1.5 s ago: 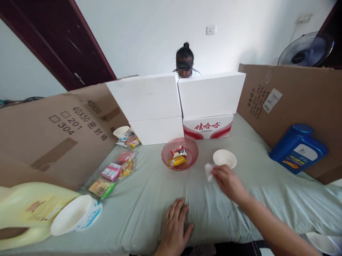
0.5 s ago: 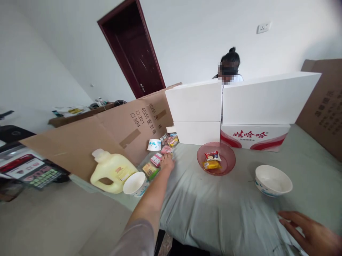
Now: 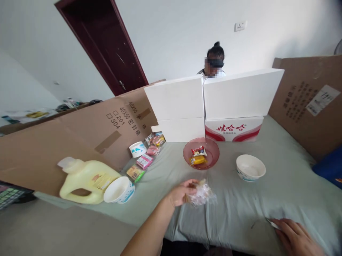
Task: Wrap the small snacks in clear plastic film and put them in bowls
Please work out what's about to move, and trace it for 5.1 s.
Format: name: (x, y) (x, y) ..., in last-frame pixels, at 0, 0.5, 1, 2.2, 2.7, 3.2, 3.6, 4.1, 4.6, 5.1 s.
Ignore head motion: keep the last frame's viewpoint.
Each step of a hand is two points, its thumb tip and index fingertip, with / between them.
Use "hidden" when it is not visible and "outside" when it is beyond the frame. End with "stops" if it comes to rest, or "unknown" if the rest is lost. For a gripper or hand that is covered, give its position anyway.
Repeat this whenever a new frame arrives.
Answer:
yellow snack packet: (200, 193) (218, 204) (227, 212) (215, 204) (217, 204) (218, 207) (217, 214) (202, 180) (218, 150) (218, 150)
clear plastic film sheet: (202, 193) (217, 203) (225, 209) (207, 202) (216, 203) (213, 200) (210, 204) (204, 213) (208, 216) (214, 208)
white utility knife: (275, 225) (232, 213) (236, 208) (291, 225) stops
left hand: (196, 190)/(198, 182) (209, 190)/(209, 190) (218, 210)/(222, 204) (198, 224)/(199, 223) (206, 203)/(209, 191) (212, 243)/(211, 238) (211, 219)/(216, 206) (198, 186)/(198, 175) (217, 212)/(222, 205) (189, 244)/(192, 218)
right hand: (275, 228)/(268, 221) (234, 216)/(225, 208) (237, 211)/(230, 202) (230, 217)/(229, 213) (234, 205)/(228, 195) (234, 222)/(230, 211) (218, 205)/(212, 194) (222, 225)/(222, 196) (221, 228)/(221, 196) outside/(235, 223)

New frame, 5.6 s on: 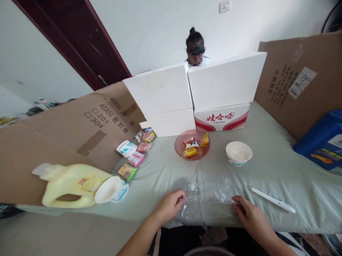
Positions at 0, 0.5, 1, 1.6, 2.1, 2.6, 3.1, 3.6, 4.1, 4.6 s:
clear plastic film sheet: (207, 199) (207, 201) (205, 199) (209, 200) (211, 201) (211, 195) (212, 189) (213, 190) (212, 189) (209, 189)
left hand: (183, 201)/(185, 203) (187, 195)/(190, 195) (182, 188)/(184, 183) (207, 214)/(205, 187) (186, 223)/(189, 212) (184, 206)/(187, 209) (187, 183)/(188, 183) (187, 180)/(185, 178) (199, 196)/(197, 179) (234, 215)/(229, 195)
right hand: (236, 205)/(232, 201) (229, 190)/(225, 185) (230, 189)/(226, 184) (218, 204)/(214, 187) (239, 227)/(230, 214) (241, 210)/(237, 210) (237, 185)/(236, 188) (236, 184)/(239, 182) (226, 199)/(226, 182) (240, 190)/(235, 186)

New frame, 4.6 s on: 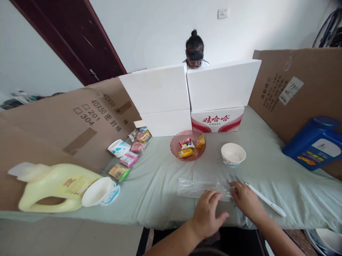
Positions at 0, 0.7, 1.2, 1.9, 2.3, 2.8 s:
clear plastic film sheet: (204, 189) (194, 189) (193, 188) (202, 195) (197, 194) (198, 196)
left hand: (228, 214)/(223, 195) (187, 184)/(188, 187) (184, 180)/(183, 178) (202, 195)/(201, 179) (209, 216)/(205, 197) (193, 198)/(195, 197)
right hand: (234, 190)/(229, 186) (201, 195)/(197, 182) (202, 192)/(198, 184) (208, 195)/(206, 184) (209, 203)/(206, 207) (206, 200)/(202, 194)

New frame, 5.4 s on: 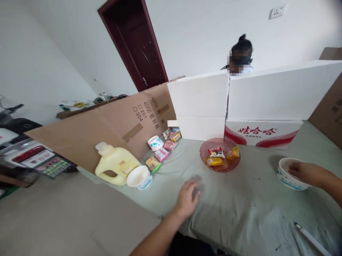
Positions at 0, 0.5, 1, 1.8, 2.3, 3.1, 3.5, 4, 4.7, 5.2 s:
pink wafer packet: (162, 154) (162, 153) (208, 200) (223, 210) (228, 213) (227, 213) (225, 212) (226, 213) (226, 213) (229, 213)
clear plastic film sheet: (162, 154) (181, 172) (208, 199) (228, 212) (234, 215) (230, 211) (233, 213) (219, 207) (226, 200) (230, 206)
white utility knife: (314, 241) (310, 245) (308, 246) (250, 238) (267, 242) (238, 219) (282, 240) outside stops
left hand: (197, 192)/(198, 185) (170, 156)/(166, 151) (205, 215)/(213, 201) (211, 198)/(211, 194) (223, 219)/(228, 215) (227, 224)/(229, 217) (209, 206)/(210, 205) (210, 225)/(213, 226) (207, 211)/(213, 212) (230, 211)/(234, 205)

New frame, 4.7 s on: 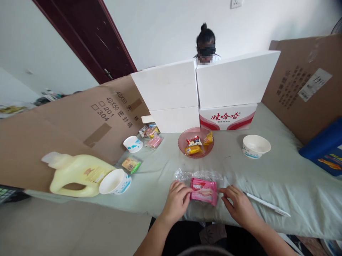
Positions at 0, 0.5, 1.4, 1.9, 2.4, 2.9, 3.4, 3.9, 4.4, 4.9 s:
pink wafer packet: (204, 191) (206, 190) (199, 139) (202, 151) stops
clear plastic film sheet: (202, 181) (205, 184) (194, 194) (198, 199) (204, 196) (202, 197) (206, 195) (203, 195) stops
left hand: (188, 194)/(193, 194) (207, 189)/(211, 183) (200, 143)/(198, 137) (203, 180)/(203, 180) (180, 226)/(184, 224) (180, 185)/(180, 184) (198, 191)/(200, 187) (209, 202)/(209, 182) (178, 202)/(180, 191) (174, 207)/(181, 198)
right hand: (225, 196)/(217, 193) (218, 206)/(214, 209) (221, 196)/(215, 190) (222, 198)/(217, 195) (232, 227)/(228, 224) (227, 192)/(223, 188) (224, 191)/(223, 185) (208, 196)/(204, 182) (222, 214)/(218, 191) (231, 216)/(223, 206)

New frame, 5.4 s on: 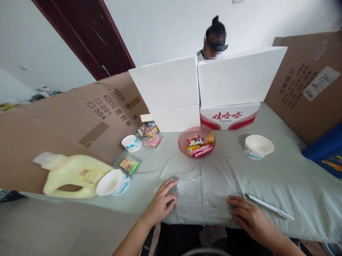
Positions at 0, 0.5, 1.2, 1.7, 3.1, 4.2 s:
clear plastic film sheet: (203, 198) (202, 185) (212, 187) (209, 189) (211, 192) (202, 179)
left hand: (171, 200)/(175, 202) (176, 180)/(178, 183) (213, 202)/(211, 180) (226, 219)/(230, 213) (205, 184)/(211, 177) (199, 185)/(200, 171)
right hand: (235, 216)/(230, 217) (228, 181)/(228, 183) (238, 183)/(235, 182) (230, 192)/(226, 189) (217, 201)/(211, 190) (203, 175)/(203, 176)

